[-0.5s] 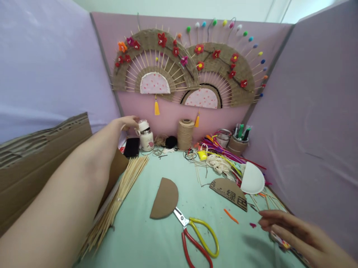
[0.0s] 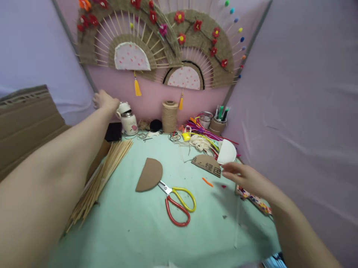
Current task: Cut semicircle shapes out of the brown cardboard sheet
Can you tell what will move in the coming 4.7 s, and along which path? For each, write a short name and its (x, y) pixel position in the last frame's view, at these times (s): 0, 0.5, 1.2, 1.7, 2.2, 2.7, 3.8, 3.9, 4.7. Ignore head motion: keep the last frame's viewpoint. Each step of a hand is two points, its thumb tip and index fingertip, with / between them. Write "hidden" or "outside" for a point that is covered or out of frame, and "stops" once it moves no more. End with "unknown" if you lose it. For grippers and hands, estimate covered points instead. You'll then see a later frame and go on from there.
plain brown cardboard semicircle: (149, 175) (155, 170) (159, 170) (162, 169) (166, 161) (170, 163) (171, 161) (171, 163) (163, 161)
printed brown cardboard semicircle: (208, 165) (206, 163) (179, 161) (167, 169) (167, 154) (171, 157) (171, 156) (172, 158) hidden
left hand: (121, 102)/(110, 95) (163, 187)/(155, 168) unknown
right hand: (221, 171)/(219, 170) (210, 164)/(212, 157) (187, 158)/(189, 155) (171, 177)/(168, 164) (177, 164)/(186, 147) (177, 166)/(181, 150) (177, 168)/(179, 150) (178, 167)/(180, 150) (179, 162)/(178, 160)

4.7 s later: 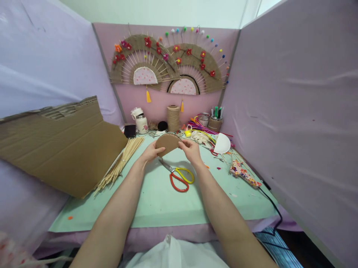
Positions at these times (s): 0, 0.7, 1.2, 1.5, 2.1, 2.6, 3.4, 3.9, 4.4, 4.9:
plain brown cardboard semicircle: (167, 144) (168, 146) (152, 147) (152, 147) (152, 143) (167, 140) (166, 149) (166, 149) (162, 151) (163, 151)
left hand: (166, 148)/(166, 140) (168, 149)/(166, 147) (150, 150)/(148, 145) (151, 150)/(149, 146) (149, 146)/(149, 143) (163, 141)/(163, 137) (155, 147)/(156, 138) (153, 148)/(156, 141) (157, 146)/(159, 145) (160, 150)/(160, 147)
right hand: (179, 142)/(178, 143) (179, 143)/(179, 146) (162, 147)/(159, 133) (158, 152)/(155, 136) (157, 143)/(157, 141) (173, 142)/(172, 142) (173, 150)/(171, 145) (173, 151)/(171, 144) (168, 151)/(169, 150) (168, 152)/(170, 153)

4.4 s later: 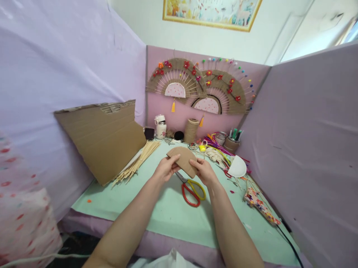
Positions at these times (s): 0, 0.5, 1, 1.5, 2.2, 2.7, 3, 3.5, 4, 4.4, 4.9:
plain brown cardboard semicircle: (183, 159) (182, 159) (179, 159) (171, 150) (177, 154) (180, 155) (180, 155) (167, 149) (158, 148) stops
printed brown cardboard semicircle: hidden hidden hidden (176, 147) (181, 148) (183, 150) (183, 150) (172, 145) (163, 143) stops
scissors with red and yellow handles: (189, 188) (189, 188) (189, 188) (187, 187) (199, 158) (201, 160) (200, 162) (194, 168) (179, 171) stops
left hand: (180, 153)/(180, 153) (180, 157)/(180, 155) (181, 158)/(180, 157) (170, 150)/(169, 148) (180, 154)/(177, 150) (184, 157)/(181, 152) (189, 163)/(186, 156) (172, 151)/(170, 148) (161, 149)/(163, 146) stops
right hand: (189, 161)/(189, 160) (187, 162)/(188, 162) (184, 164)/(186, 165) (190, 194)/(192, 188) (189, 158)/(195, 159) (189, 159)/(197, 160) (189, 160)/(197, 160) (186, 164)/(191, 163) (172, 175)/(181, 167) (172, 175)/(180, 168) (174, 174)/(180, 174)

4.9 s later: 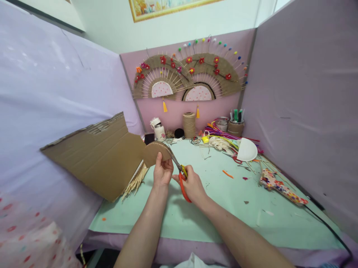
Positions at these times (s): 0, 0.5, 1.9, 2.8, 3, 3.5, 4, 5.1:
plain brown cardboard semicircle: (156, 154) (156, 154) (157, 154) (160, 153) (162, 153) (163, 153) (163, 153) (170, 161)
scissors with red and yellow handles: (181, 171) (181, 171) (183, 172) (186, 169) (187, 168) (188, 168) (190, 170) (196, 175)
left hand: (160, 154)/(160, 151) (160, 154)/(160, 151) (163, 154)/(161, 150) (166, 153)/(163, 150) (168, 153)/(165, 151) (169, 154)/(166, 152) (170, 154)/(166, 152) (179, 165)/(176, 153)
right hand: (176, 176)/(182, 174) (176, 177)/(182, 171) (177, 173)/(185, 176) (181, 176)/(186, 168) (182, 176)/(187, 168) (182, 171)/(192, 174) (183, 171)/(195, 175) (189, 179)/(200, 178)

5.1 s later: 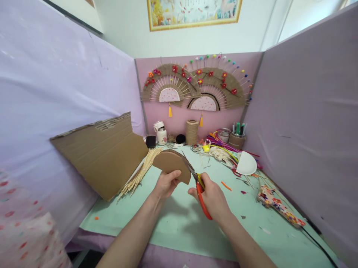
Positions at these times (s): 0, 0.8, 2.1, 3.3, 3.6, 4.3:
plain brown cardboard semicircle: (172, 165) (178, 172) (179, 169) (167, 167) (164, 166) (166, 168)
scissors with red and yellow handles: (197, 182) (206, 186) (211, 171) (206, 194) (206, 196) (203, 194)
left hand: (181, 170)/(178, 158) (187, 181)/(185, 170) (188, 178)/(187, 166) (168, 163)/(164, 159) (165, 162)/(161, 157) (168, 164)/(163, 159)
right hand: (189, 185)/(200, 186) (196, 192)/(208, 190) (193, 175)/(203, 167) (197, 200)/(208, 197) (197, 203)/(209, 202) (195, 200)/(205, 199)

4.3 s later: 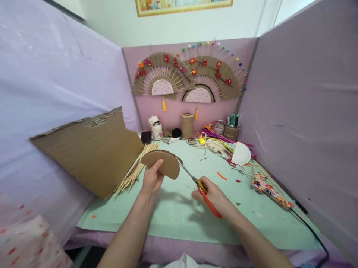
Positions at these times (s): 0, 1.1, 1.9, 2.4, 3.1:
plain brown cardboard semicircle: (162, 163) (179, 174) (184, 179) (182, 174) (171, 167)
scissors with red and yellow handles: (199, 186) (203, 180) (209, 183) (212, 168) (195, 166)
left hand: (162, 159)/(158, 154) (179, 170)/(177, 164) (187, 177)/(187, 170) (186, 171)/(184, 165) (174, 162)/(172, 159)
right hand: (192, 192)/(201, 190) (196, 185)/(209, 184) (202, 187)/(215, 188) (202, 177)/(211, 176) (184, 170)/(192, 170)

